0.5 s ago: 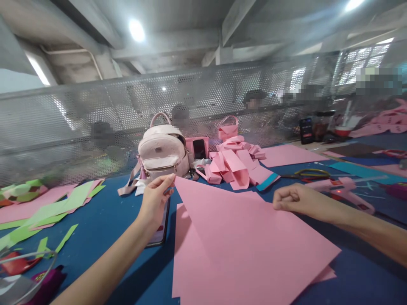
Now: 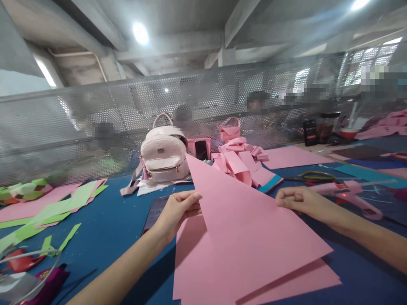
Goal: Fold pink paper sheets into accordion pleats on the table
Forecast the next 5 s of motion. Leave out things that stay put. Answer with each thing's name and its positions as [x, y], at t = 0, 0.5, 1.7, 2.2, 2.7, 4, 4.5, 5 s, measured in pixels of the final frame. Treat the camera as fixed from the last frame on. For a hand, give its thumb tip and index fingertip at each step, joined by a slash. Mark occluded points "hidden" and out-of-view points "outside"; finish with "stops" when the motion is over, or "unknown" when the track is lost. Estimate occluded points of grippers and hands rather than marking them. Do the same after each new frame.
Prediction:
pink paper sheet: [254, 233] [248, 237] [241, 234] [241, 225] [247, 222] [272, 231] [267, 227] [257, 236]
left hand: [204, 192]/[206, 197] [205, 195]/[204, 205] [203, 199]/[197, 211] [198, 193]/[201, 198] [211, 204]/[201, 211] unknown

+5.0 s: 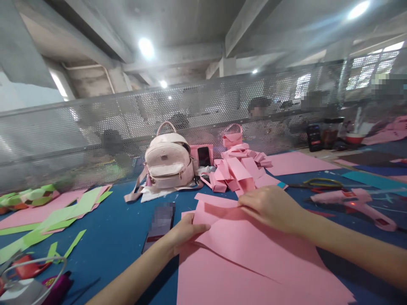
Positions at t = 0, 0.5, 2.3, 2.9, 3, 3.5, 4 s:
pink paper sheet: [261, 246] [258, 241] [270, 229] [271, 272] [270, 274] [251, 243] [237, 209]
left hand: [216, 225]/[213, 219] [216, 228]/[215, 220] [210, 218]/[210, 220] [222, 234]/[222, 240] [222, 232]/[223, 234] [210, 206]/[213, 204] [218, 205]/[223, 199]
right hand: [243, 203]/[246, 209] [241, 195]/[239, 198] [295, 206]/[287, 206] [270, 265]/[236, 224] [258, 266]/[223, 222] [237, 222]/[217, 208] [237, 197]/[224, 200]

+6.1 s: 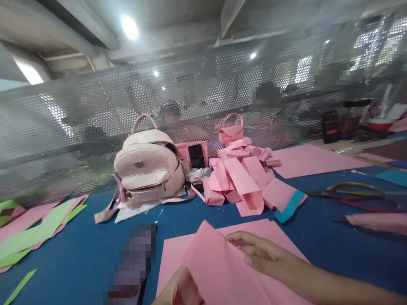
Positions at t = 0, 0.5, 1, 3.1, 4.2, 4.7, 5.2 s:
pink paper sheet: [232, 275] [228, 292] [231, 304] outside outside outside outside
right hand: [241, 253]/[223, 242] [240, 270]/[222, 253] [241, 279]/[223, 259] [261, 232]/[239, 223] outside outside outside

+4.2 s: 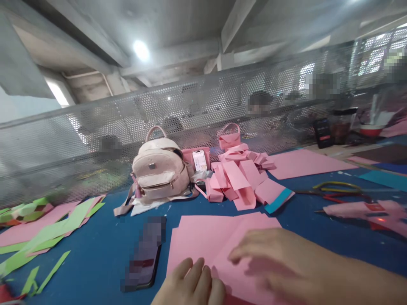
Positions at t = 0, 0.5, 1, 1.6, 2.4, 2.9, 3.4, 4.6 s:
pink paper sheet: [232, 258] [231, 258] [234, 258] [244, 267] [240, 260] [236, 252] stops
right hand: [249, 273]/[231, 257] [293, 287]/outside [274, 277]/[281, 298] [249, 244]/[255, 260] [248, 239]/[254, 250] [239, 231]/[247, 240] [239, 232]/[247, 240] [236, 254]/[216, 243]

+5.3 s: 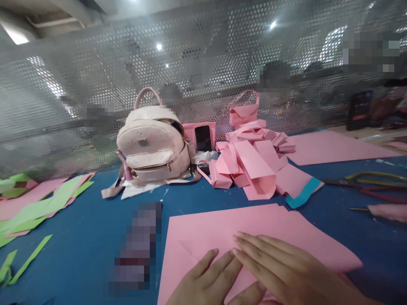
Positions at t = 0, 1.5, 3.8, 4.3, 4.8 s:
pink paper sheet: [261, 254] [269, 289] outside stops
right hand: [269, 286]/[238, 253] outside/[248, 303] outside/[228, 296] [222, 301]/[227, 294] [221, 302]/[221, 289]

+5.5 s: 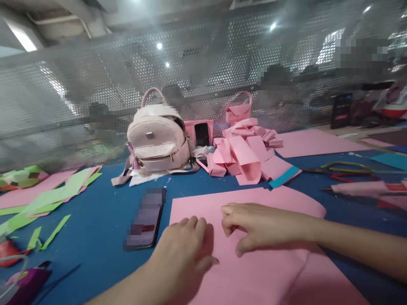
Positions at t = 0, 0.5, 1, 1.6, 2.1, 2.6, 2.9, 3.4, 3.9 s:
pink paper sheet: [258, 254] [296, 249] [295, 258] [298, 252] [302, 257] [304, 258] [303, 258] [302, 258] [298, 255]
left hand: [206, 253]/[205, 242] [229, 230]/[217, 234] [230, 230]/[208, 247] [225, 226]/[219, 249] [225, 227]/[216, 251] [225, 227]/[216, 251] [224, 227]/[212, 250] [217, 223]/[204, 250] [216, 222]/[208, 242]
right hand: [239, 250]/[233, 239] [257, 228]/[250, 216] [247, 226]/[247, 226] [245, 223]/[238, 220] [241, 225]/[243, 228] [241, 225]/[243, 228] [241, 225]/[243, 228] [242, 226]/[244, 229] [243, 221]/[246, 228]

